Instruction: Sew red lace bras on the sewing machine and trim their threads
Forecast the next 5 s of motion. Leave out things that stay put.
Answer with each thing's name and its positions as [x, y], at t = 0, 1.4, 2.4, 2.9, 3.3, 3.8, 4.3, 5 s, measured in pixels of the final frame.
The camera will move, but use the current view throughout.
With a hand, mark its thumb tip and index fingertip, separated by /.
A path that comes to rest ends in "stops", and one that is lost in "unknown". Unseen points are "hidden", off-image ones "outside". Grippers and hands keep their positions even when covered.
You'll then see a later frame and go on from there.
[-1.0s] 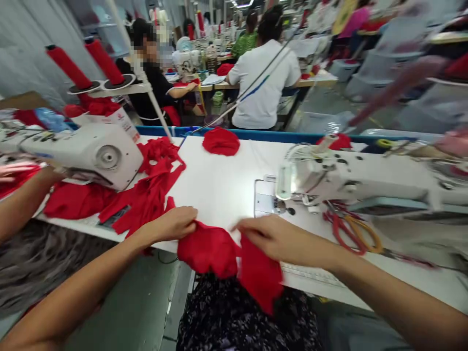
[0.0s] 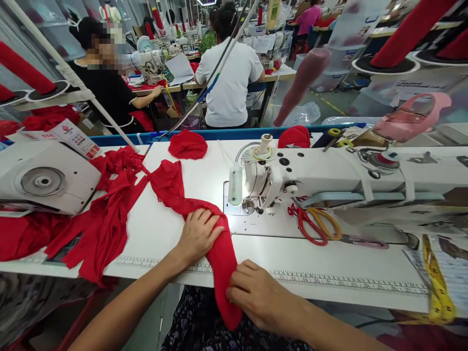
red lace bra: [197, 214] [217, 199] [216, 195] stops
left hand: [220, 224]/[219, 214] [236, 226]/[243, 213] [232, 214]/[236, 217] unknown
right hand: [234, 294]/[231, 298] [243, 255]/[238, 247] [248, 225]/[246, 213] [243, 231]/[245, 219] [242, 233]/[246, 210] [242, 234]/[245, 209] [257, 218]/[246, 210] [259, 228]/[242, 218]

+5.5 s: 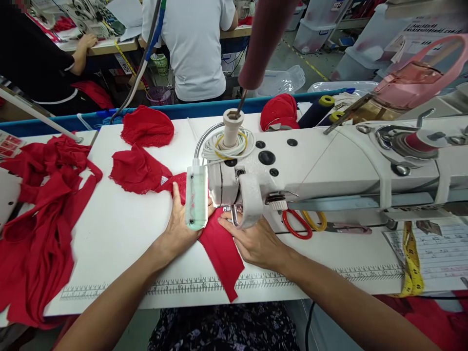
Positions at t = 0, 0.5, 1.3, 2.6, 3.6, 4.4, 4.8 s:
red lace bra: [183, 189] [183, 190] hidden hidden [212, 307] [203, 283] [210, 261]
right hand: [238, 232]/[217, 218] [232, 230]/[225, 222] [247, 213]/[239, 216] outside [289, 300]/[281, 288] [361, 309]/[331, 315] [244, 288]/[222, 278]

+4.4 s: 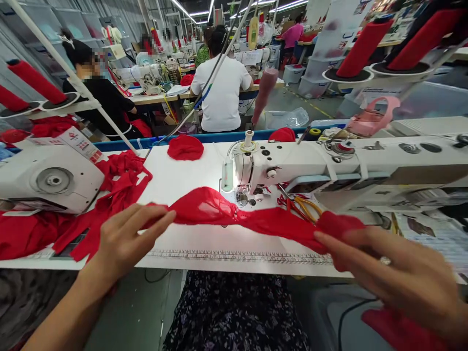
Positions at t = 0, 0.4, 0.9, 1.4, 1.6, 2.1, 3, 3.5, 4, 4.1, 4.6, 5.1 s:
red lace bra: [235, 214] [234, 225] [234, 227] [232, 230] stops
left hand: [161, 220]/[179, 218] [218, 246]/[229, 238] [232, 239]/[230, 219] [249, 272]/[244, 238] [249, 270]/[243, 238] [245, 262]/[242, 237] [229, 220]/[229, 224] stops
right hand: [335, 245]/[311, 240] [258, 245]/[242, 237] [245, 228]/[237, 221] [231, 215]/[237, 214] [236, 211]/[238, 214] [235, 213]/[235, 214] [238, 220]/[238, 223] stops

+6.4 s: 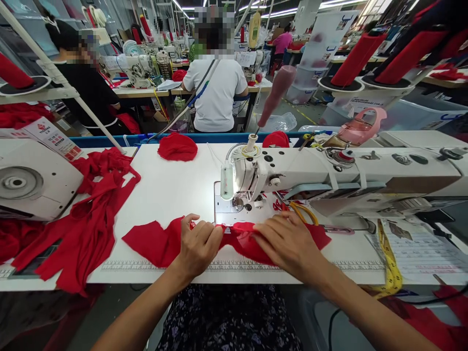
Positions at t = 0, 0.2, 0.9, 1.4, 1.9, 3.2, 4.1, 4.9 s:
red lace bra: [228, 240] [228, 238] [229, 245] [230, 249] [230, 248] [178, 254] [187, 251] [186, 254]
left hand: [216, 228]/[219, 238] [216, 227]/[219, 233] [225, 227]/[224, 233] [228, 232]/[228, 238] [228, 233]/[227, 238] [185, 235]/[188, 230] [202, 252]/[204, 231] [188, 230]/[192, 238]
right hand: [256, 234]/[254, 237] [255, 241]/[252, 243] [256, 224]/[254, 225] [255, 224]/[256, 228] [255, 224]/[255, 229] [196, 241]/[199, 239] [220, 239]/[211, 242] [201, 240]/[200, 245]

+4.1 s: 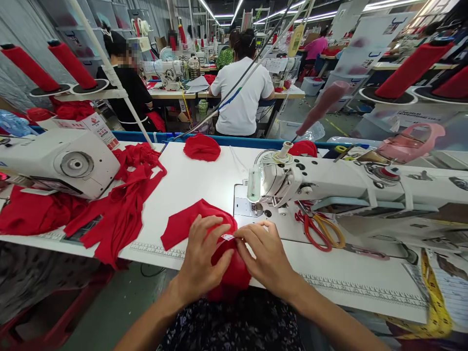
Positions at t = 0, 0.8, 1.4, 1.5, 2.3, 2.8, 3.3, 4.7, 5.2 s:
red lace bra: [212, 244] [209, 247] [214, 200] [214, 198] [210, 196] [214, 192] [213, 192] [216, 189] [216, 185]
left hand: [225, 247]/[230, 228] [212, 225]/[215, 233] [249, 222]/[249, 223] [253, 225]/[251, 222] [246, 223]/[252, 219] [247, 218]/[257, 220] [241, 218]/[248, 221] [250, 211]/[253, 211] unknown
right hand: [243, 238]/[235, 239] [224, 236]/[222, 241] unknown

